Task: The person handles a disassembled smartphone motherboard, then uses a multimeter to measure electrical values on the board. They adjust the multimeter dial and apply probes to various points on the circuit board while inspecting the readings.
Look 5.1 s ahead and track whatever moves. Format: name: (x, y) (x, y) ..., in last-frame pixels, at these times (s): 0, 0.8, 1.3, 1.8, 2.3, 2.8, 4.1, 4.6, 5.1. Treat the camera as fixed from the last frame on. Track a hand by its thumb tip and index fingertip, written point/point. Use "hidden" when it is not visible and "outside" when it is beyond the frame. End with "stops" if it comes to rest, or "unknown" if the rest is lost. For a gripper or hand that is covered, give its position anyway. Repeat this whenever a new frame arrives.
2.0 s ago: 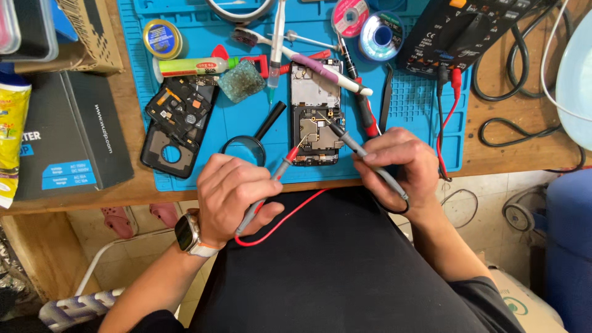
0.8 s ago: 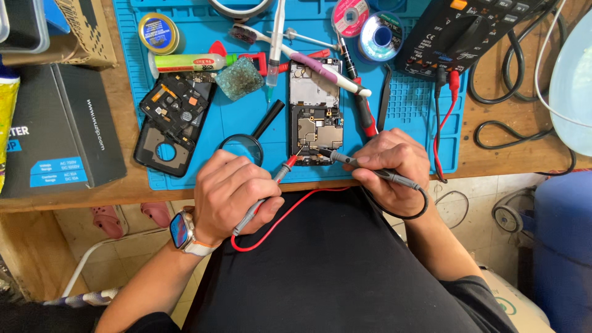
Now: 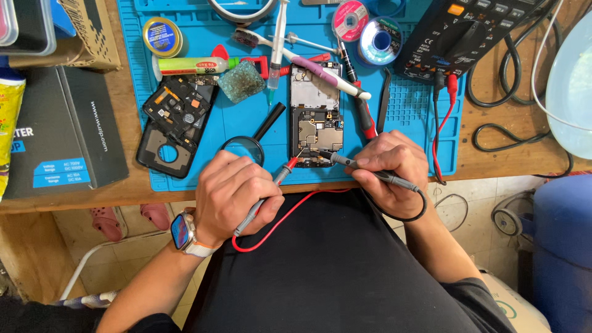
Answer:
red-tipped gray multimeter probe: (265, 197) (266, 197) (312, 208) (408, 176) (425, 167) (424, 166) (420, 167) (428, 173) (400, 186)
black-tipped gray multimeter probe: (370, 170) (382, 165) (368, 167) (418, 137) (436, 132) (435, 133) (429, 133) (434, 133) (411, 144)
smartphone motherboard: (320, 133) (320, 133) (320, 133) (320, 133) (320, 133) (327, 135) (326, 139) (337, 134) (331, 149)
left hand: (283, 197)/(275, 194) (282, 200)/(276, 195) (337, 206)/(344, 191) (328, 152)/(333, 96) (333, 165)/(349, 98) (340, 158)/(344, 104) (343, 163)/(345, 119) (350, 173)/(337, 103) (316, 190)/(313, 99)
right hand: (351, 172)/(359, 165) (367, 168)/(369, 156) (338, 178)/(342, 173) (375, 152)/(399, 158) (400, 144)/(425, 148) (400, 144)/(425, 149) (395, 146)/(418, 149) (406, 150)/(423, 153) (367, 182)/(392, 142)

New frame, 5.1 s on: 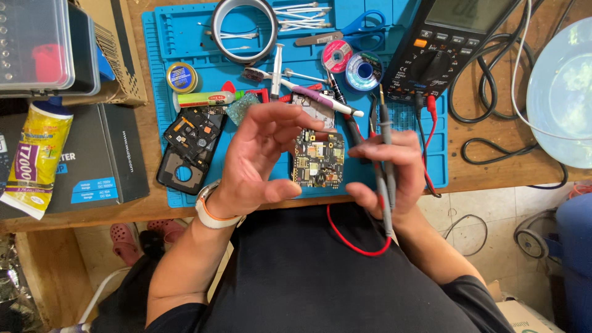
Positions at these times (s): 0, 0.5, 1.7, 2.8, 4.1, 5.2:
red-tipped gray multimeter probe: (381, 190) (366, 170) (362, 176) (383, 175) (371, 170) (315, 188)
black-tipped gray multimeter probe: (388, 153) (369, 150) (364, 146) (390, 142) (377, 137) (360, 151)
smartphone motherboard: (318, 159) (325, 164) (317, 161) (326, 182) (312, 155) (310, 150)
left hand: (298, 189)/(295, 116) (305, 196)/(305, 134) (311, 185)/(298, 125) (323, 203)/(324, 149) (314, 164)/(313, 135) (323, 193)/(330, 187)
right hand: (352, 187)/(371, 151) (341, 197)/(354, 132) (327, 194)/(345, 138) (371, 190)/(374, 138) (354, 149)/(364, 135) (329, 155)/(343, 153)

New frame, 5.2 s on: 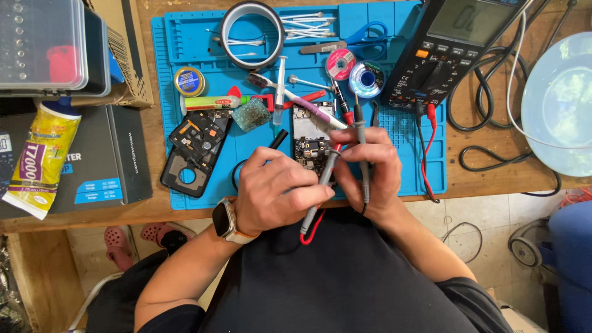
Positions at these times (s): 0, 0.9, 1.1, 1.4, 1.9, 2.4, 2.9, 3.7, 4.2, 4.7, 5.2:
red-tipped gray multimeter probe: (320, 190) (284, 169) (259, 175) (259, 196) (256, 203) (257, 197) (258, 196) (259, 198) (262, 198) stops
black-tipped gray multimeter probe: (363, 155) (414, 165) (441, 169) (394, 179) (365, 197) (358, 199) stops
left hand: (328, 195)/(334, 190) (302, 160)/(295, 147) (280, 167)/(268, 153) (280, 192)/(276, 175) (282, 194)/(283, 191) (280, 194)/(283, 188) (281, 193)/(283, 188) (283, 193)/(285, 189) (285, 192)/(285, 189) (285, 191)/(287, 187) (286, 188)/(288, 185)
right hand: (332, 159)/(347, 157) (407, 184)/(405, 157) (426, 172)/(452, 164) (388, 183)/(394, 171) (346, 193)/(346, 188) (342, 197)/(340, 189) stops

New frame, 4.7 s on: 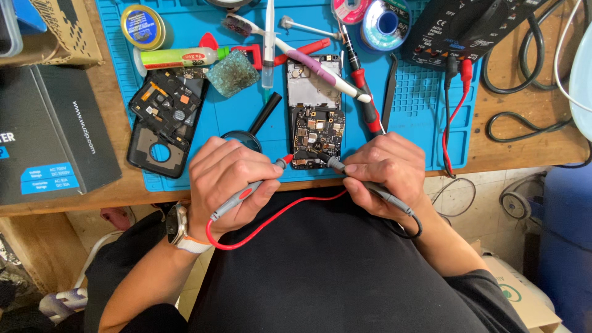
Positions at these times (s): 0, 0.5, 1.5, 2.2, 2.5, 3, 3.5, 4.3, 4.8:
black-tipped gray multimeter probe: (367, 185) (368, 184) (367, 184) (367, 183) (368, 184) (367, 184) (367, 184) (367, 184) (395, 177)
right hand: (347, 182)/(346, 170) (347, 181)/(346, 170) (347, 179)/(346, 169) (348, 180)/(346, 169) (348, 179)/(347, 169) (347, 180)/(346, 170) (347, 179)/(346, 169) (347, 178)/(346, 169) (377, 180)/(373, 166)

